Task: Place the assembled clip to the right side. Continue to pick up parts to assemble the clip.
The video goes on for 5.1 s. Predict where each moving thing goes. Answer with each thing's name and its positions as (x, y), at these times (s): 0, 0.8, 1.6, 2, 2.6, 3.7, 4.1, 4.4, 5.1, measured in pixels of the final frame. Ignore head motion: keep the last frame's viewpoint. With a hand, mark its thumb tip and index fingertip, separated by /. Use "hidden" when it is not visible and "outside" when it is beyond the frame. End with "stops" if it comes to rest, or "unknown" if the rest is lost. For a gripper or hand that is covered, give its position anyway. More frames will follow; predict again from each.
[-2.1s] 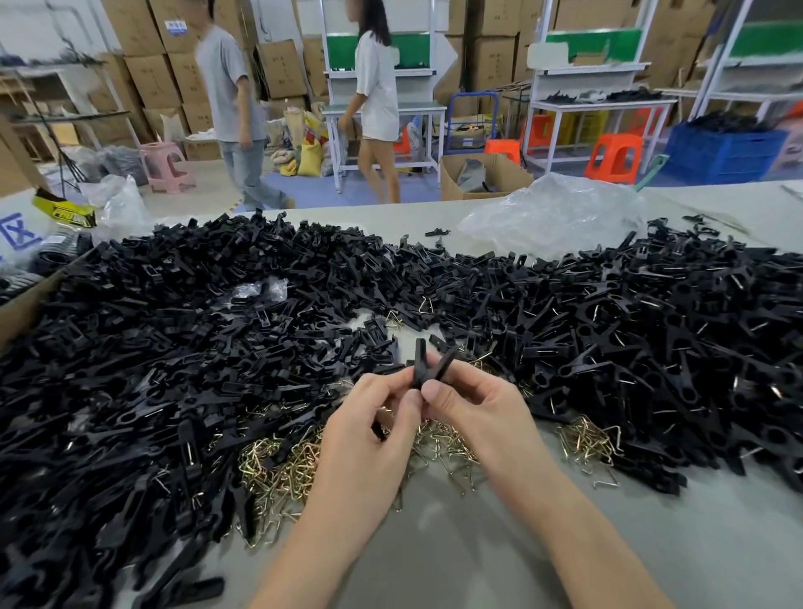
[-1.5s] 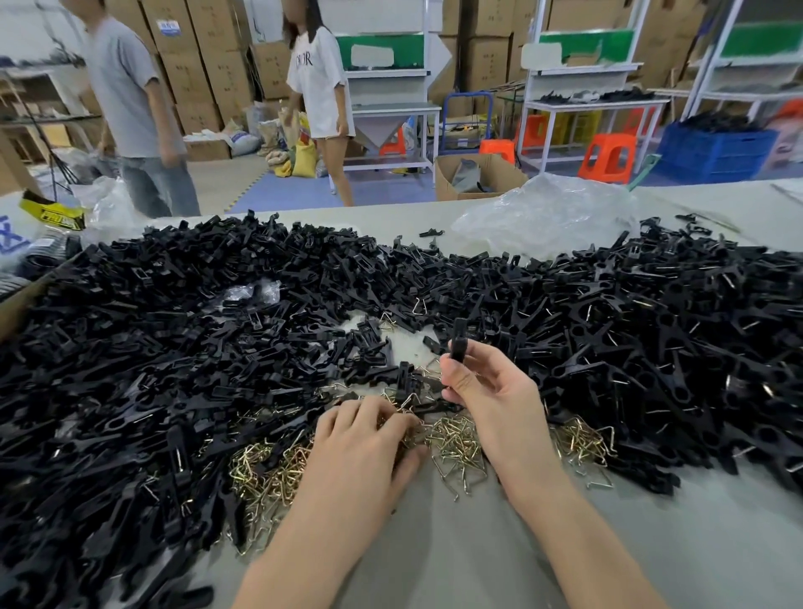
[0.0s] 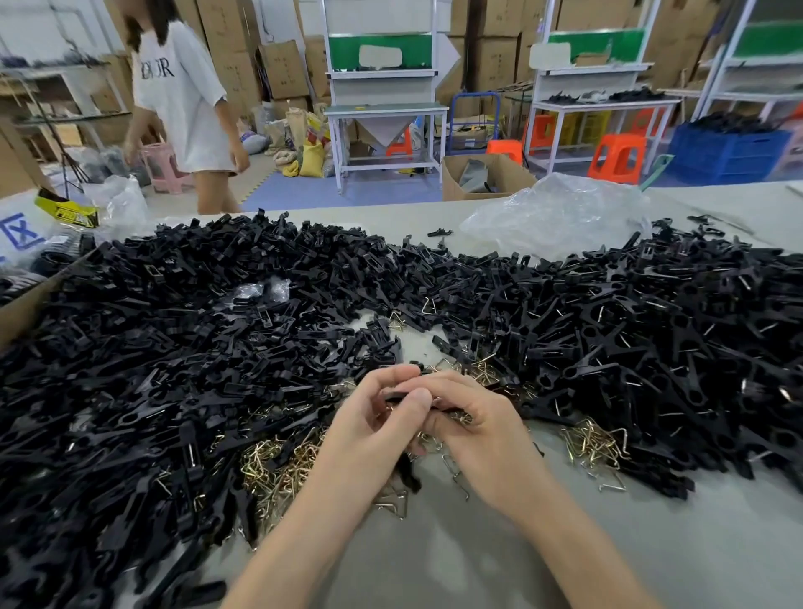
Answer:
black plastic clip: (408, 397) (392, 413) hidden hidden hidden hidden hidden hidden hidden
black plastic clip half: hidden hidden (351, 404) (359, 408) hidden (385, 373) (380, 366) (401, 365) (412, 371)
black plastic clip half: hidden hidden hidden hidden hidden (440, 368) (425, 379) (428, 376) (430, 373)
left hand: (432, 399)/(429, 374) (426, 406)/(439, 414) (362, 399)/(349, 374) (372, 401)/(372, 384) (364, 374)/(374, 383) (397, 375)/(410, 355) (391, 372)/(413, 376) (396, 385)/(413, 362) (414, 393)/(412, 389)
right hand: (413, 412)/(390, 387) (397, 454)/(375, 382) (433, 394)/(425, 355) (426, 408)/(426, 389) (432, 398)/(433, 394) (439, 381)/(439, 333) (422, 389)/(417, 347) (425, 386)/(419, 347) (428, 387)/(422, 351)

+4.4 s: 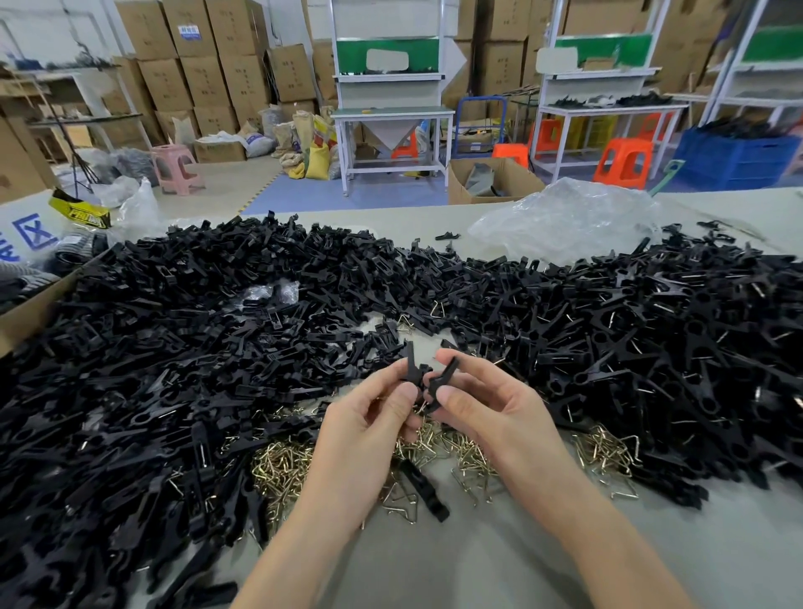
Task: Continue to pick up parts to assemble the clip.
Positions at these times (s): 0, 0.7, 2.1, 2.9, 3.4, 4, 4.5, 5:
black plastic clip half: (413, 369) (424, 376) (464, 363) (456, 366) (458, 363) (455, 361) (428, 397) (423, 403)
black plastic clip half: (440, 380) (443, 378) (468, 361) (467, 368) (469, 363) (458, 357) (433, 384) (424, 389)
left hand: (408, 389)/(426, 367) (427, 397)/(425, 394) (399, 395)/(396, 407) (415, 390)/(418, 399) (436, 421)/(448, 365) (395, 384)/(408, 373) (391, 379)/(400, 377) (395, 380)/(400, 385)
right hand: (438, 391)/(432, 351) (441, 392)/(435, 356) (450, 375)/(446, 356) (449, 388)/(431, 372) (452, 381)/(433, 366) (440, 388)/(437, 358) (434, 404)/(424, 370) (421, 416)/(420, 381)

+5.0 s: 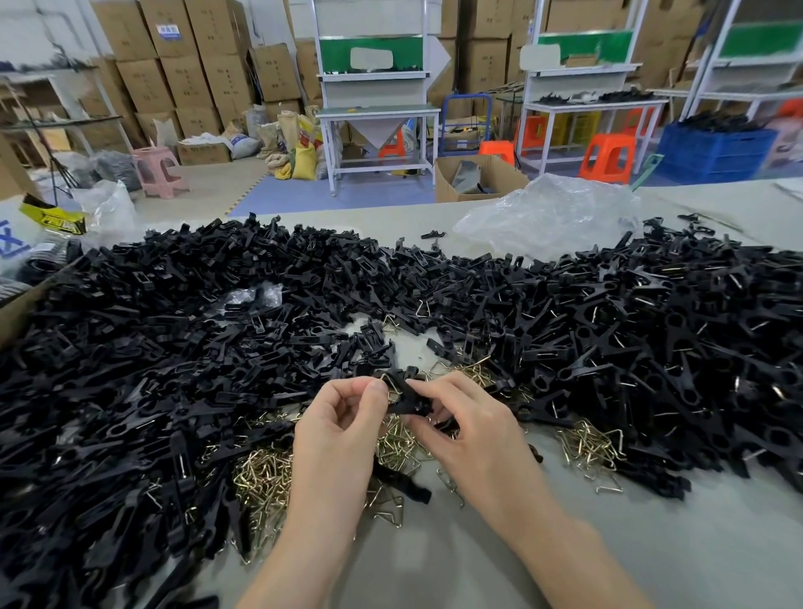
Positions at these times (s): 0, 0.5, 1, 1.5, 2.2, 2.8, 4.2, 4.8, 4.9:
black plastic clip half: (406, 404) (396, 417) (390, 420) (392, 420) (396, 421) (403, 420) (399, 414) hidden hidden
black plastic clip half: (408, 389) (404, 421) (393, 421) (396, 422) (400, 422) (405, 421) (403, 417) hidden hidden
left hand: (378, 381)/(382, 387) (402, 410)/(392, 407) (438, 426)/(444, 414) (435, 419)/(435, 430) (431, 426)/(454, 436) (440, 404)/(447, 429) (438, 413)/(435, 384) (456, 428)/(450, 429) (455, 430)/(452, 428)
right hand: (405, 417)/(404, 382) (411, 422)/(386, 395) (410, 444)/(381, 367) (392, 473)/(375, 392) (386, 458)/(379, 407) (405, 417)/(385, 375) (411, 404)/(383, 398) (399, 423)/(387, 397) (400, 422)/(388, 397)

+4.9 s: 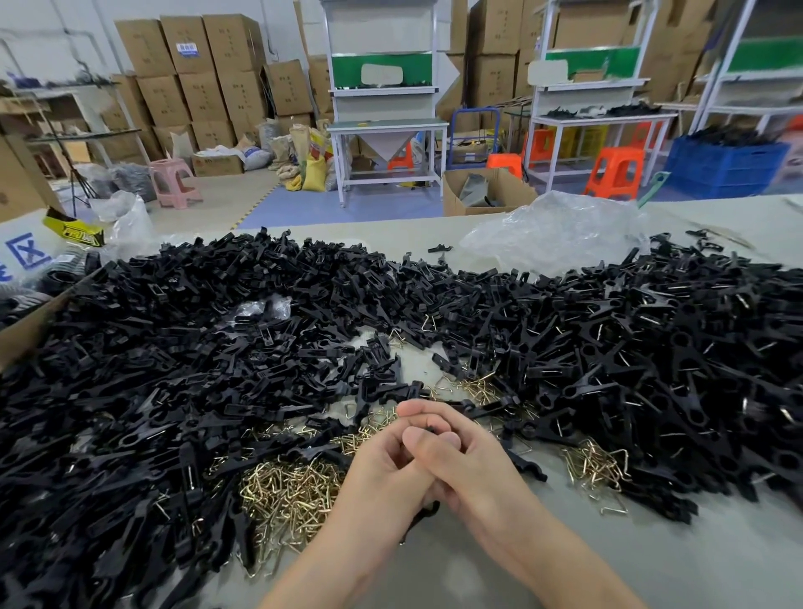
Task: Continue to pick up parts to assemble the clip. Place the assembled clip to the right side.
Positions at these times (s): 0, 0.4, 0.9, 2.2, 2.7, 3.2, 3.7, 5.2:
black plastic clip half: hidden hidden hidden (255, 343) (295, 370) (346, 403) (340, 389) (404, 396)
black plastic clip half: hidden hidden hidden hidden hidden (393, 420) (429, 376) (439, 389)
left hand: (458, 448)/(456, 445) (455, 445)/(455, 447) (431, 411)/(444, 408) (257, 351)/(247, 352) (224, 325)/(223, 328) (360, 381)/(382, 382) (351, 387)/(369, 360) (395, 402)/(418, 375)
right hand: (403, 439)/(392, 413) (403, 443)/(394, 417) (412, 424)/(391, 394) (428, 441)/(410, 418) (417, 460)/(394, 433) (393, 429)/(391, 395) (438, 396)/(434, 371) (441, 400)/(437, 366)

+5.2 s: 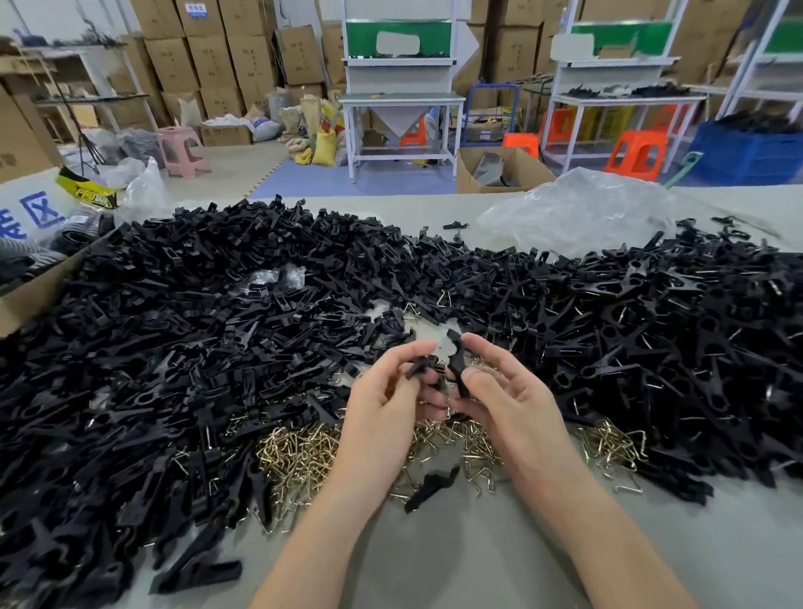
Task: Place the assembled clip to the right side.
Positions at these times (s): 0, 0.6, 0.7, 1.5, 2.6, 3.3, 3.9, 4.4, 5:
black plastic clip half: (422, 367) (425, 358) (431, 362) (433, 368) (390, 354) (395, 352) (396, 353) (428, 363) (456, 374)
black plastic clip half: (458, 362) (445, 369) (443, 368) (444, 365) (401, 354) (406, 352) (406, 353) (432, 349) (456, 359)
left hand: (411, 373)/(437, 347) (421, 368)/(422, 343) (425, 370)/(431, 348) (421, 364)/(439, 351) (393, 348)/(389, 333) (395, 347)/(391, 331) (396, 348)/(393, 334) (422, 359)/(424, 337) (447, 380)/(447, 356)
right hand: (458, 373)/(457, 338) (446, 382)/(447, 342) (442, 384)/(443, 346) (448, 382)/(443, 341) (442, 425)/(448, 422) (438, 420)/(433, 407) (449, 422)/(449, 421) (486, 356)/(479, 353) (490, 355)/(472, 355)

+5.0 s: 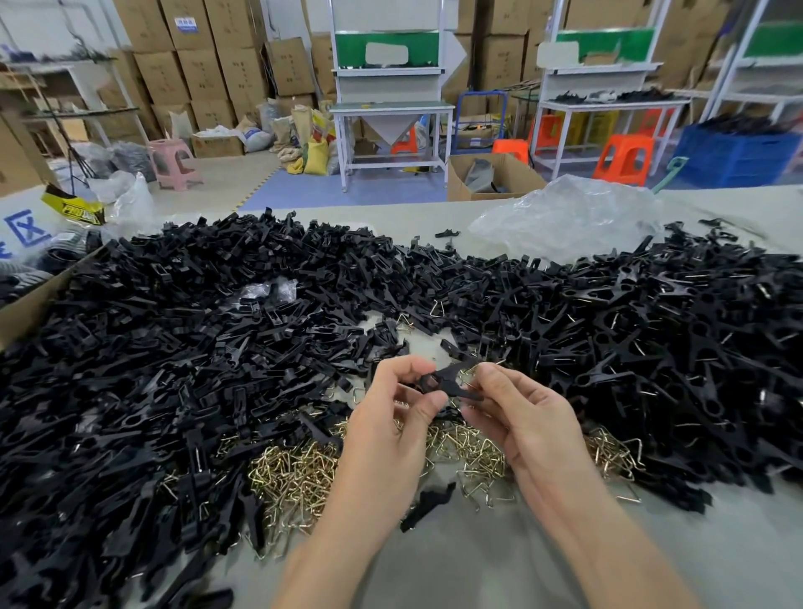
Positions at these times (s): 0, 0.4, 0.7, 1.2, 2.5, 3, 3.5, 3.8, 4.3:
black plastic clip half: (449, 388) (452, 390) (460, 389) (448, 387) (417, 418) (403, 423) (405, 424) (407, 447) (377, 403)
black plastic clip half: (449, 373) (452, 373) (459, 371) (458, 374) (424, 418) (405, 419) (408, 420) (407, 439) (379, 398)
gold wire spring: (468, 375) (470, 378) (476, 380) (460, 391) hidden hidden hidden hidden hidden
left hand: (440, 394)/(439, 371) (439, 393)/(439, 371) (448, 393)/(448, 371) (431, 389)/(453, 369) (435, 428)/(452, 409) (416, 428)/(442, 405) (453, 432)/(437, 369) (454, 462)/(449, 381) (431, 376)/(418, 409)
right hand: (483, 369)/(465, 368) (477, 370)/(459, 375) (473, 360)/(446, 363) (461, 378)/(436, 356) (440, 406)/(407, 395) (408, 421)/(391, 410) (402, 442)/(401, 422) (418, 428)/(393, 430) (433, 411)/(428, 343)

